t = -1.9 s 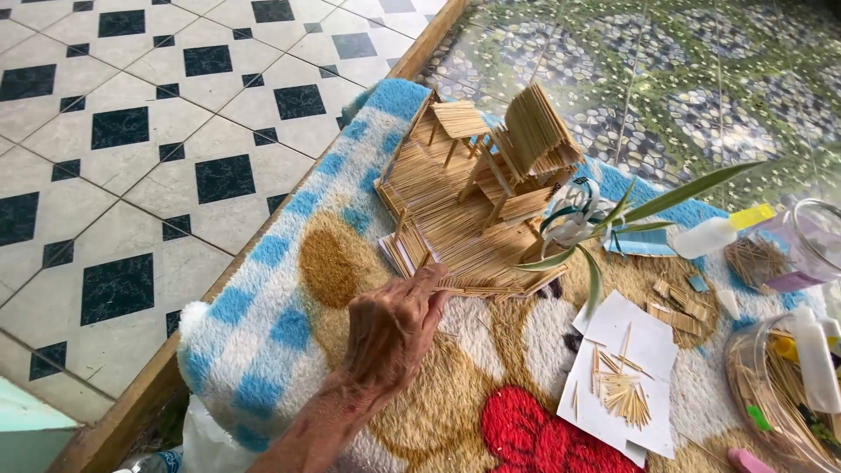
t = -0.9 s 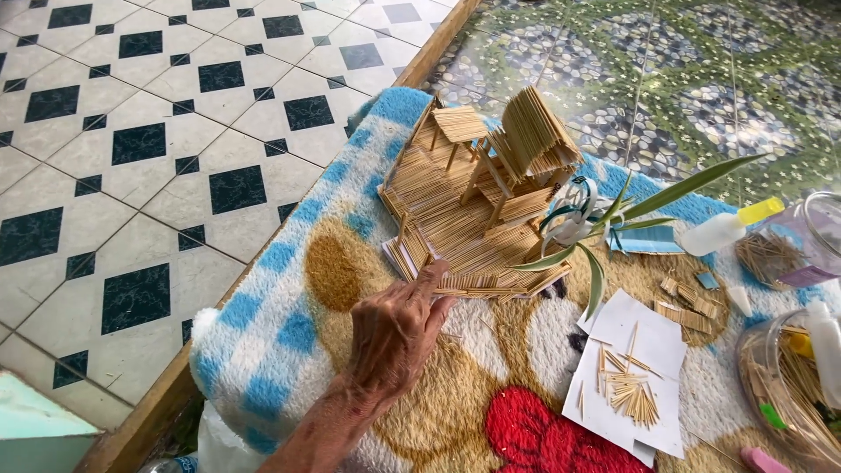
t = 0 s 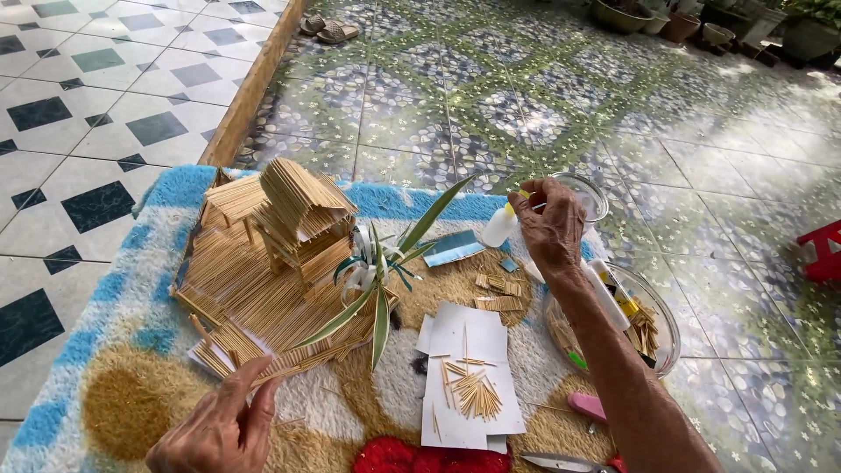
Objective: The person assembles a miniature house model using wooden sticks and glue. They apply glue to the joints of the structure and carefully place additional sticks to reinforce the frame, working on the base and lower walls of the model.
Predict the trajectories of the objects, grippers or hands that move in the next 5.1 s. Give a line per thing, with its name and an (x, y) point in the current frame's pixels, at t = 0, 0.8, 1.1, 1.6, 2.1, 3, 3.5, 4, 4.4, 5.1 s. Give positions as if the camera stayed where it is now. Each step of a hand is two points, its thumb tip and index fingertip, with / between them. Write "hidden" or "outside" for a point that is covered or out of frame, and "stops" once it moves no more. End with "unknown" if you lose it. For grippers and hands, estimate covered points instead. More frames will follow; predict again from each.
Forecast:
small white glue bottle: (499, 226) (500, 264) (420, 366) (354, 419) (361, 423) (382, 409) (392, 371) (384, 363) (380, 354) (365, 358)
yellow glue bottle cap: (518, 201) (524, 241) (453, 334) (378, 392) (526, 353) (541, 341) stops
left hand: (275, 377)/(267, 353) (276, 373)/(270, 354) (339, 419)/(324, 377) (380, 433)/(352, 389) (380, 440)/(354, 404) (288, 426)/(296, 399) (182, 367)/(201, 305) (257, 376)/(244, 300) (245, 356)/(265, 323) (265, 346)/(271, 309)
right hand: (509, 195)/(522, 190) (528, 231)/(531, 229) (454, 334)/(459, 317) (363, 403)/(369, 380) (520, 363)/(515, 343) (381, 437)/(380, 379) (393, 391)/(392, 350) (384, 384)/(384, 342) (379, 375)/(383, 340) (366, 379)/(371, 342)

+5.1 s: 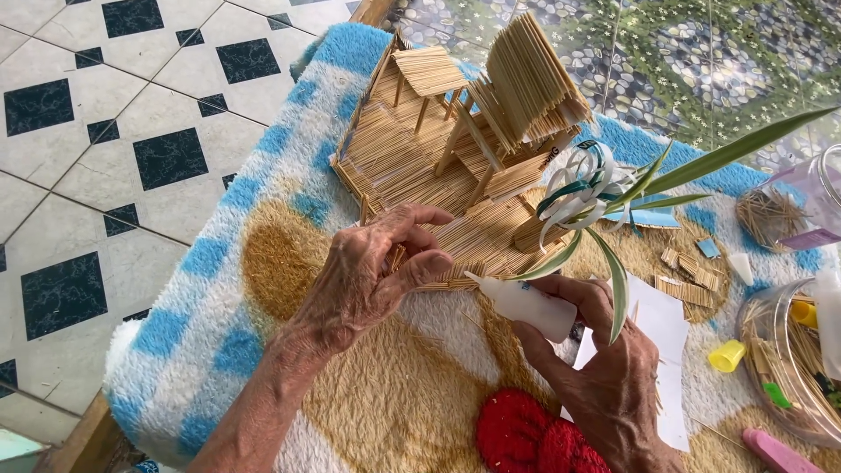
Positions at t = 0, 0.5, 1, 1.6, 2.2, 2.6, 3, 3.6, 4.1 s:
left hand: (448, 262)/(452, 218) (451, 268)/(454, 226) (452, 271)/(456, 230) (450, 272)/(454, 230) (452, 275)/(453, 231) (448, 273)/(450, 231) stops

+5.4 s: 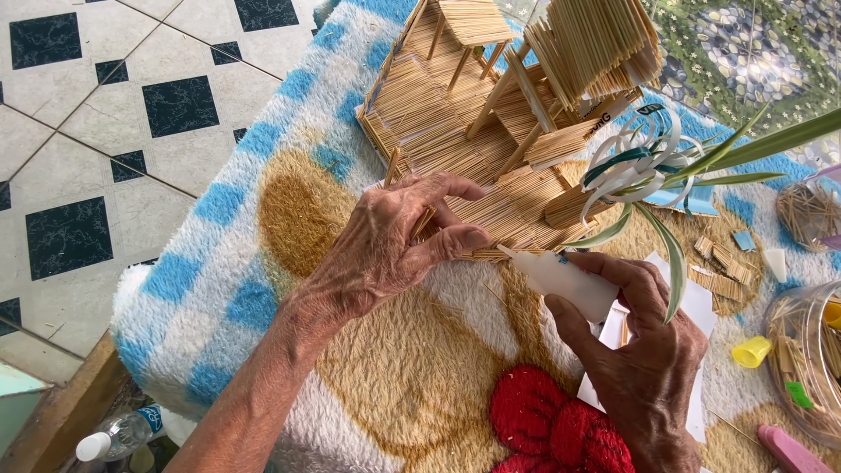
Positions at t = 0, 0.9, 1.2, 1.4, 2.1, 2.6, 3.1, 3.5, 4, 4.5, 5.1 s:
small white glue bottle: (568, 282) (567, 279) (578, 288) (580, 283) (559, 269) (547, 263) (538, 263) (545, 263) (558, 265) (590, 299) (808, 324)
left hand: (483, 240)/(484, 196) (481, 237)/(483, 197) (480, 237)/(481, 195) (480, 235)/(481, 196) (480, 238)/(479, 199) (479, 238)/(476, 196) (476, 238)/(477, 197) (475, 239)/(477, 197) (459, 232)/(460, 228) (468, 241)/(462, 230) (458, 244)/(458, 227)
right hand: (553, 301)/(577, 261) (554, 301)/(577, 261) (567, 307)/(591, 277) (568, 303)/(594, 265) (552, 293)/(573, 253) (541, 286)/(553, 248) (533, 286)/(545, 245) (539, 284)/(551, 246) (552, 285)/(573, 252) (583, 320)/(613, 289) outside/(766, 313)

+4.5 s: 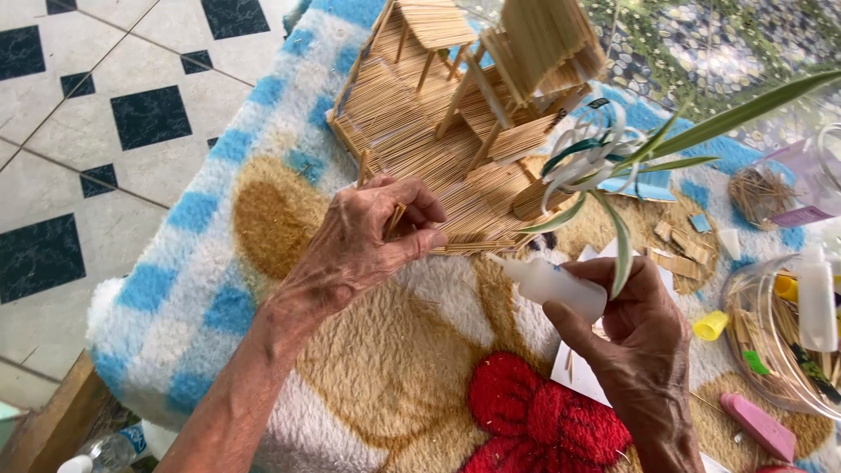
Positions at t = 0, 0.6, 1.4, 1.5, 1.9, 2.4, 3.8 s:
small white glue bottle: (557, 288) (752, 299) (710, 170) stops
yellow glue bottle cap: (710, 325) (710, 325) (710, 325) (710, 325) (699, 327) outside (769, 149)
right hand: (552, 308)/(578, 277) (787, 315)/(716, 291) (686, 185)/(737, 166) (698, 209)/(755, 179) (721, 339)/(688, 293) outside (495, 253)/(484, 210)

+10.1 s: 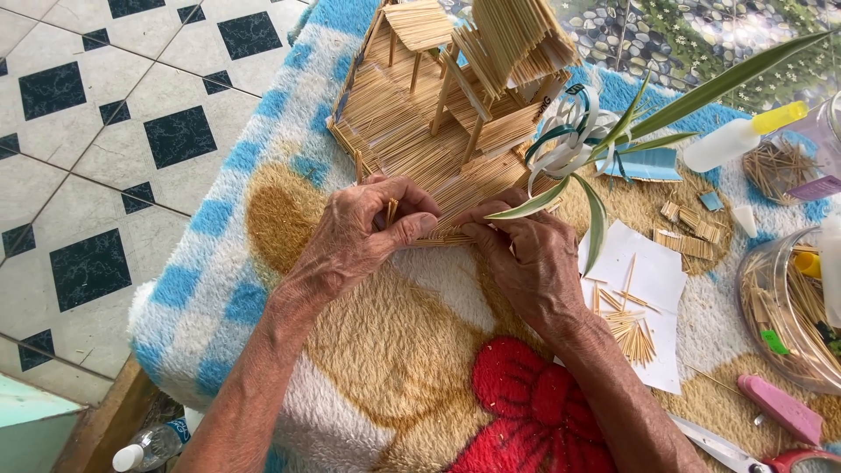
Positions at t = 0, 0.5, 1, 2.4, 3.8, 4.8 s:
left hand: (436, 225)/(432, 220) (444, 213)/(438, 214) (442, 211)/(429, 206) (427, 195)/(436, 192) (416, 250)/(412, 215) (421, 247)/(416, 234)

